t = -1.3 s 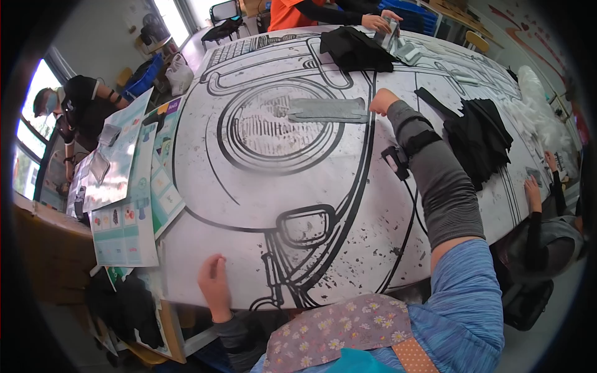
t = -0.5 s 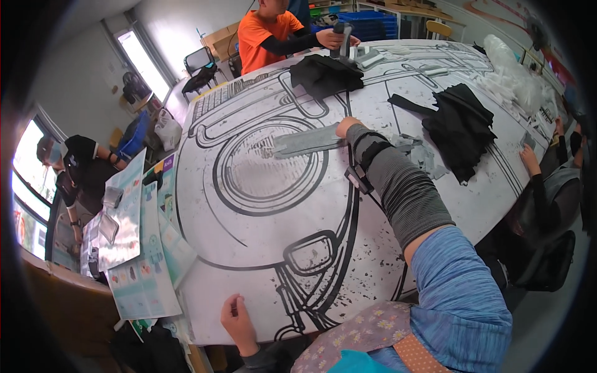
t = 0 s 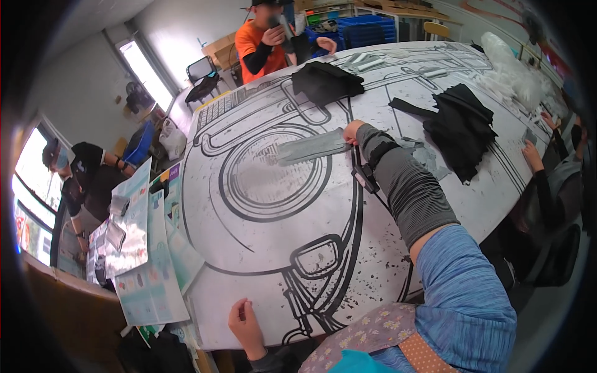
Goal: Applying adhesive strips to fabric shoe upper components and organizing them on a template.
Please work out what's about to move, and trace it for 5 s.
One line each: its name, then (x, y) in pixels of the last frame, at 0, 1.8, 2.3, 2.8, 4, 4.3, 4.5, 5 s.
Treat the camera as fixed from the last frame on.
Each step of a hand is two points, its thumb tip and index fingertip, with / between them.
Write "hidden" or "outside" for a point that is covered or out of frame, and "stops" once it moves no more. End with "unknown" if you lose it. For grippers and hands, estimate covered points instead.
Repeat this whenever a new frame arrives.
gray fabric shoe piece: (313, 147) (484, 148) (502, 178) (495, 181) stops
right hand: (346, 139)/(349, 142) (514, 133)/(508, 127) (526, 174)/(525, 167) (516, 114)/(518, 111) (418, 226)/(422, 229) (423, 212)/(427, 216) stops

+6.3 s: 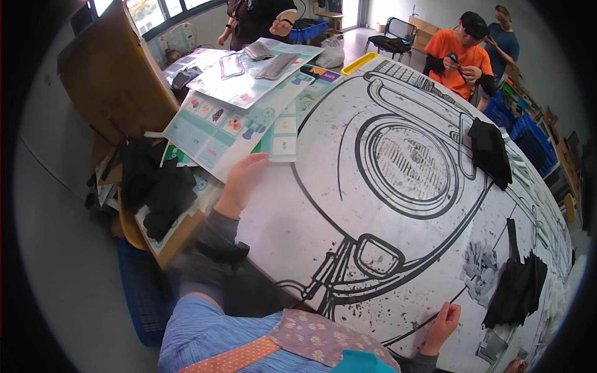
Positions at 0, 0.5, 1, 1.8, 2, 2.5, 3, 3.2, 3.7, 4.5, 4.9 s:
gray fabric shoe piece: (276, 66) (276, 65) (297, 69) (355, 265) stops
gray fabric shoe piece: (231, 65) (229, 65) (249, 59) (368, 184) stops
gray fabric shoe piece: (257, 50) (257, 48) (285, 52) (414, 214) stops
laminated teal picture sheet: (254, 72) (254, 70) (267, 66) (359, 236) (356, 234) stops
laminated teal picture sheet: (229, 121) (229, 121) (229, 121) (229, 121) (229, 121) (245, 110) (244, 85) (253, 83) (252, 74) (285, 102) (285, 102)
small gray strip: hidden hidden hidden hidden hidden (478, 276) (467, 293) (463, 292) (469, 301) (406, 268) (398, 272)
left hand: (261, 160)/(266, 155) (239, 105)/(238, 99) (246, 95)/(249, 91) (248, 221)/(257, 209) (251, 216)/(255, 206) (230, 176)/(225, 164) (236, 106)/(235, 102) (261, 102)/(260, 99) (234, 95)/(234, 89) (359, 291)/(369, 284) (379, 286)/(384, 281)
right hand: (446, 305)/(443, 313) (444, 302)/(442, 311) (434, 304)/(434, 311) (465, 288)/(469, 285) (470, 275)/(476, 267) (479, 284)/(481, 279) (469, 300)/(472, 293) (468, 302)/(471, 295) (469, 309)/(473, 305) (415, 270)/(416, 267) (405, 272)/(413, 273)

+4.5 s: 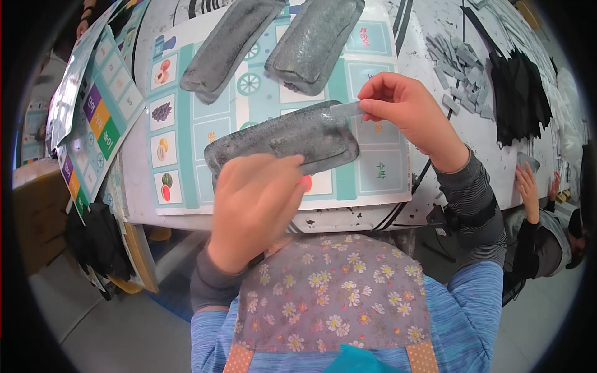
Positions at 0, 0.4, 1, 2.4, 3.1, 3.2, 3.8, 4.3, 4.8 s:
small gray strip: (346, 110) (338, 123) stops
small gray strip: hidden hidden hidden (440, 91) (336, 113) (318, 118) (218, 155) (221, 157) (221, 161)
small gray strip: hidden hidden hidden hidden (252, 202) (227, 198) (193, 195) (205, 184) (207, 177)
left hand: (294, 186)/(297, 172) (322, 157)/(323, 148) (327, 153)/(327, 145) (238, 198)/(240, 187) (250, 209)/(243, 196) (227, 208)/(220, 199) (188, 204)/(192, 192) (200, 190)/(201, 182) (207, 183)/(206, 175)
right hand: (363, 105)/(363, 99) (352, 115)/(365, 109) (350, 118)/(361, 111) (443, 100)/(448, 96) (286, 176)/(271, 170) (262, 161)/(254, 153) (218, 147)/(224, 143) (222, 152)/(227, 147) (225, 150)/(225, 144)

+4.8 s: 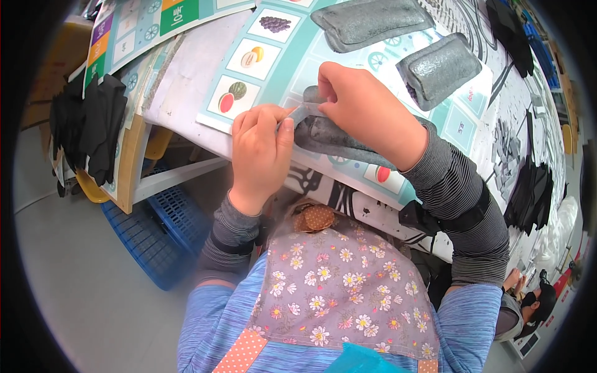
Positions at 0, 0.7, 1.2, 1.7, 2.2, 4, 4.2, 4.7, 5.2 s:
gray fabric shoe piece: (362, 136) (362, 136) (362, 136) (368, 132) (379, 134) (508, 255) stops
small gray strip: hidden hidden hidden hidden hidden (381, 173) (382, 175) (441, 136) (387, 77)
small gray strip: (291, 115) (297, 114) (286, 116) (275, 109) hidden (376, 173) (377, 173) (364, 161) (310, 76)
left hand: (289, 121)/(290, 113) (288, 120)/(285, 117) (275, 121)/(281, 114) (265, 117)/(270, 112) (258, 113)/(262, 114) (367, 167)/(355, 163) (362, 175)/(358, 166) (347, 164)/(350, 157) (293, 78)/(292, 74)
right hand: (327, 102)/(329, 96) (336, 109)/(350, 85) (444, 156)/(448, 156) (435, 148)/(439, 152) (428, 157)/(424, 134) (427, 198)/(436, 185) (407, 193)/(411, 186) (458, 144)/(460, 137) (401, 25)/(397, 23)

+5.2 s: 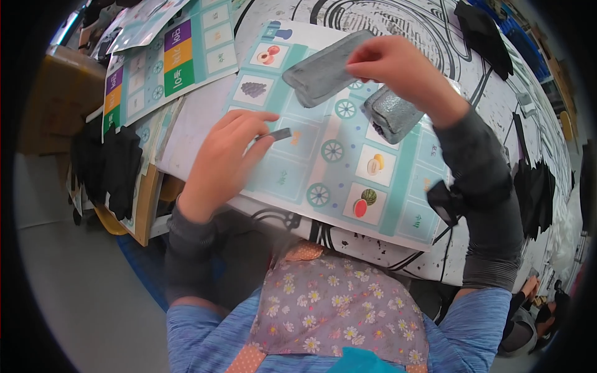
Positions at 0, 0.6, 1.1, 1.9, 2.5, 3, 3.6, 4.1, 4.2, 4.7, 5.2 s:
small gray strip: (351, 122) (299, 85) stops
small gray strip: (278, 135) (293, 118) (299, 119) (297, 118) (327, 64) (351, 25) (374, 43) stops
left hand: (265, 139)/(265, 135) (285, 124)/(277, 122) (291, 122)/(282, 118) (291, 120)/(282, 118) (269, 109)/(272, 104) (268, 109)/(269, 102) (273, 111)/(274, 106) stops
right hand: (353, 72)/(352, 70) (306, 77)/(314, 67) (307, 75)/(313, 64) (304, 82)/(317, 64) (275, 102)/(279, 95) (355, 24)/(354, 19) (380, 35)/(387, 29) (381, 38)/(387, 32) (381, 38)/(386, 32) (375, 41)/(371, 33) (367, 47)/(368, 34)

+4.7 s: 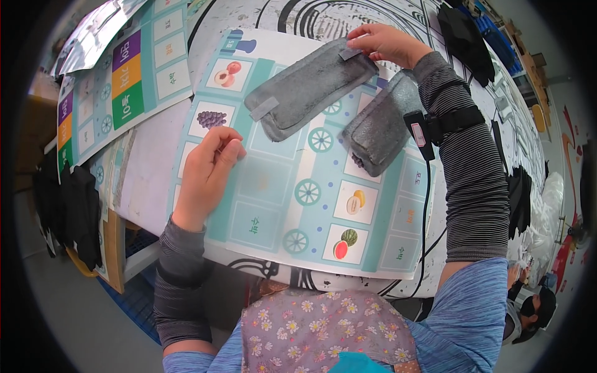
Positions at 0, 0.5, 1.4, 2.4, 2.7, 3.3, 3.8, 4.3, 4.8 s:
gray fabric shoe piece: (311, 89) (310, 88) (430, 65) (488, 260) (493, 265) stops
gray fabric shoe piece: (383, 123) (383, 123) (383, 123) (383, 123) (383, 123) (393, 148) (395, 164) (384, 228) (384, 228)
laminated teal picture sheet: (312, 159) (312, 159) (312, 159) (312, 159) (312, 159) (312, 161) (323, 168) (353, 186) (353, 186)
small gray strip: (264, 108) (263, 107) (362, 57) hidden hidden hidden hidden hidden hidden
small gray strip: hidden hidden hidden hidden (475, 219) (471, 194) (453, 192) (421, 282) (397, 303)
left hand: (234, 143)/(240, 142) (235, 142)/(240, 142) (235, 141)/(235, 147) (239, 154)/(238, 150) (286, 228)/(293, 206) (269, 256)/(284, 233) (265, 243)/(275, 208) (338, 298)/(366, 274) (373, 308)/(398, 296)
right hand: (351, 48)/(347, 38) (343, 56)/(343, 39) (432, 43)/(418, 31) (482, 264)/(483, 267) (476, 220)/(479, 214) (467, 202)/(471, 199) (455, 198)/(456, 189) (434, 280)/(436, 271) (402, 306)/(408, 302)

